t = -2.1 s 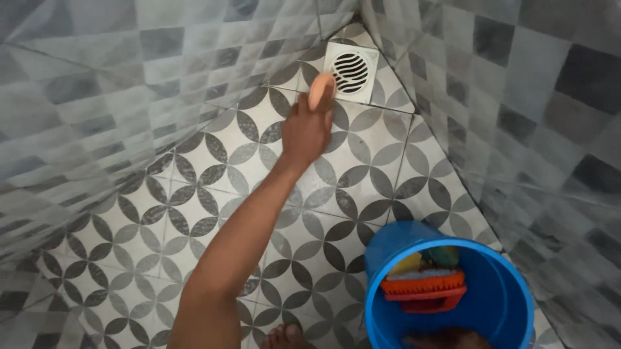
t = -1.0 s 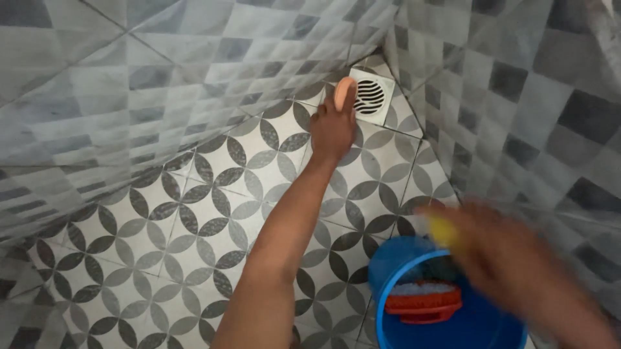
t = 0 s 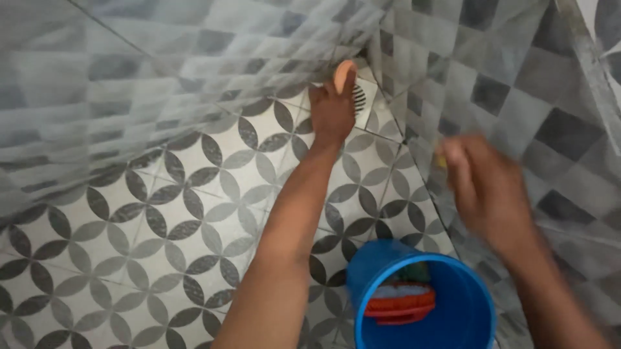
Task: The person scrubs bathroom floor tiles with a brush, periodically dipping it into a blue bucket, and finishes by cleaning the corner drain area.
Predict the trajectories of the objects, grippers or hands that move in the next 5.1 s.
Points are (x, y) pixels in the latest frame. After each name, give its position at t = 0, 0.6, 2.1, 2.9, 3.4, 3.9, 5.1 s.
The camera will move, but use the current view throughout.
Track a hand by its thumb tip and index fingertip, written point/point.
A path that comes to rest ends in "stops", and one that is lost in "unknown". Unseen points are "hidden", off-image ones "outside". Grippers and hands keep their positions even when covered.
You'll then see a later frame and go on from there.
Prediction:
orange scrub brush: (342, 85) (332, 96) (316, 107) (309, 123) (333, 103) (331, 113) (341, 70)
small yellow cleaning item: (441, 161) hidden (448, 341) (453, 341) (459, 345) stops
left hand: (352, 99)/(352, 70) (334, 117)/(341, 95) (325, 124)/(329, 97) (320, 134)/(320, 106) (340, 116)/(342, 84) (338, 127)/(343, 97) (342, 87)/(348, 62)
right hand: (450, 149)/(445, 154) (439, 323)/(454, 335) (436, 316)/(441, 325) (440, 318)/(444, 324) (447, 318)/(451, 327) (444, 312)/(448, 321) (448, 318)/(446, 318)

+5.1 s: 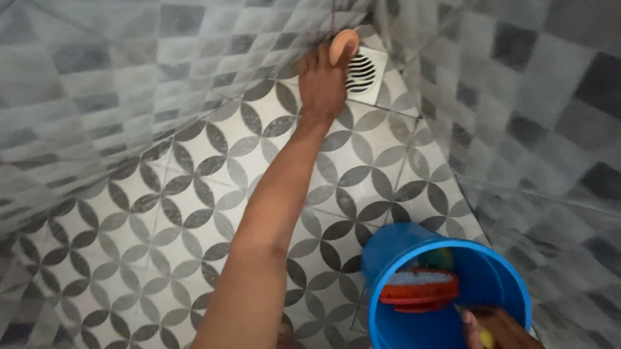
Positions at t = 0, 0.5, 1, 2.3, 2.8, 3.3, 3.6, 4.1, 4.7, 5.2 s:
orange scrub brush: (339, 54) (311, 121) (332, 66) (263, 95) (340, 90) (263, 101) (357, 104) (297, 93) (365, 117) (285, 101)
left hand: (341, 72)/(345, 45) (324, 141)/(317, 102) (335, 98)/(338, 60) (271, 115)/(278, 84) (323, 113)/(334, 98) (273, 117)/(287, 94) (361, 116)/(371, 100) (296, 111)/(315, 90) (365, 134)/(385, 123) (290, 117)/(304, 89)

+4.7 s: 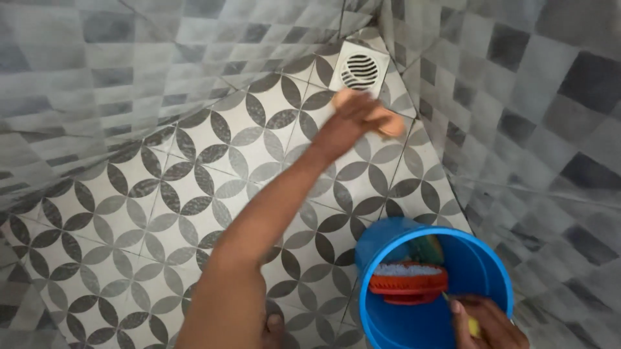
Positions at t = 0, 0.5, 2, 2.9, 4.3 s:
orange scrub brush: (369, 113) (293, 92) (264, 110) (294, 94) (391, 152)
small yellow cleaning item: (473, 326) (470, 329) (460, 330) (457, 335) (463, 334)
left hand: (368, 130)/(388, 120) (296, 107)/(312, 81) (275, 123)/(273, 106) (303, 110)/(297, 77) (393, 163)/(402, 148)
right hand: (457, 300)/(458, 302) (451, 303)/(453, 312) (443, 306)/(447, 307) (441, 308)/(444, 310) (447, 307)/(448, 307)

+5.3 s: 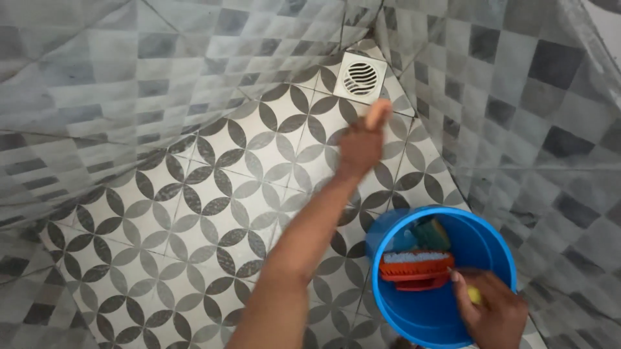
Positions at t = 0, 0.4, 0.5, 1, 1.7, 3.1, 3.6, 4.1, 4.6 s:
orange scrub brush: (375, 121) (339, 103) (310, 96) (409, 135) (377, 117) (337, 99) (386, 112) (325, 99) (352, 110)
small yellow cleaning item: (473, 294) (471, 289) (471, 290) (477, 292) (480, 297) (480, 301) stops
left hand: (378, 133)/(384, 108) (343, 117)/(348, 98) (325, 108)/(322, 88) (414, 148)/(410, 132) (382, 127)/(377, 108) (341, 117)/(336, 102) (390, 124)/(386, 103) (329, 116)/(331, 90) (357, 124)/(357, 99)

